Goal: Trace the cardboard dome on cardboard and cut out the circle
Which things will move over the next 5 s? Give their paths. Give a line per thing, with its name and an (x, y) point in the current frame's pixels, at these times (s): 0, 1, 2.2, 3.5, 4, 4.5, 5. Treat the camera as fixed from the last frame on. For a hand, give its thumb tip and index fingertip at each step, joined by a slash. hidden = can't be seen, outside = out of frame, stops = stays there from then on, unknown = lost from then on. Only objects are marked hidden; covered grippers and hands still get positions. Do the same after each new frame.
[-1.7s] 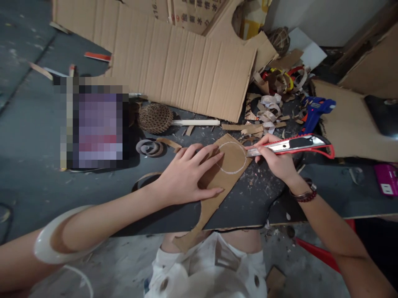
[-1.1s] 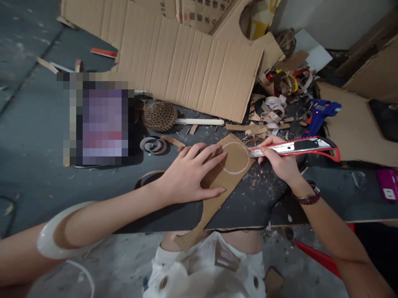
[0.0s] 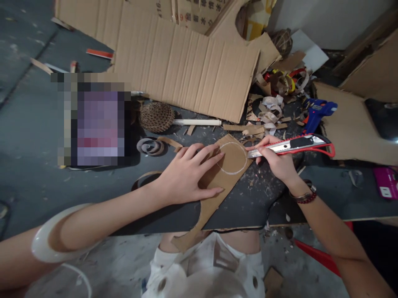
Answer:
red utility knife: (292, 147) (292, 146) (292, 153) (285, 141) (290, 154) stops
right hand: (257, 146)/(259, 151) (257, 147)/(260, 152) (256, 149)/(258, 154) (252, 150)/(253, 151) (251, 153)/(258, 157) (254, 153)/(261, 159) (254, 154)/(261, 160)

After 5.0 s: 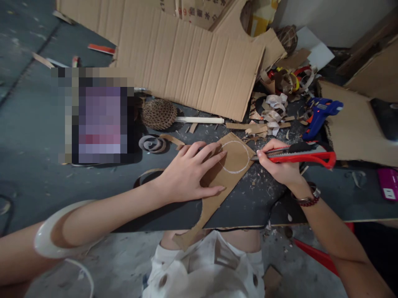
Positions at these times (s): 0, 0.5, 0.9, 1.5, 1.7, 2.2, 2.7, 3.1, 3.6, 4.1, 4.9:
red utility knife: (294, 154) (293, 156) (290, 160) (290, 152) (290, 148) (287, 151) (288, 151) (291, 152) (290, 153) (291, 154) (286, 159)
cardboard scrap with traced circle: (220, 178) (219, 178) (219, 178) (222, 179) (230, 181) (235, 180) stops
left hand: (222, 187)/(227, 153) (223, 186)/(227, 152) (222, 187)/(227, 153) (223, 185)/(225, 153) (222, 181)/(223, 155) (223, 191)/(226, 153) (223, 192)/(227, 152) (223, 192)/(226, 153) (224, 191)/(227, 152) (223, 192)/(227, 152) (225, 195)/(226, 153)
right hand: (257, 153)/(263, 159) (255, 153)/(262, 160) (254, 155)/(262, 163) (256, 150)/(258, 151) (256, 146)/(259, 142) (255, 147)/(256, 142) (255, 146)/(256, 142) (258, 146)/(258, 142) (256, 148)/(256, 144) (257, 147)/(256, 144) (256, 150)/(256, 150)

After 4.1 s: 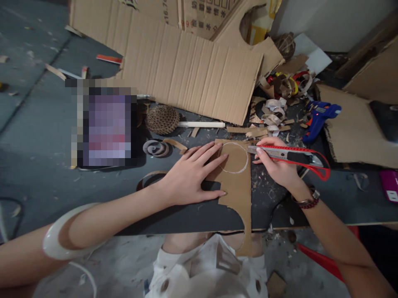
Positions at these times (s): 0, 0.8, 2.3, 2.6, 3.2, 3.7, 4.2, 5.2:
red utility knife: (291, 156) (286, 162) (285, 162) (284, 162) (286, 162) (286, 162) (283, 164) (286, 163)
left hand: (225, 195)/(228, 155) (226, 198)/(227, 156) (224, 210)/(228, 153) (229, 210)/(229, 152) (228, 208)/(229, 153) unknown

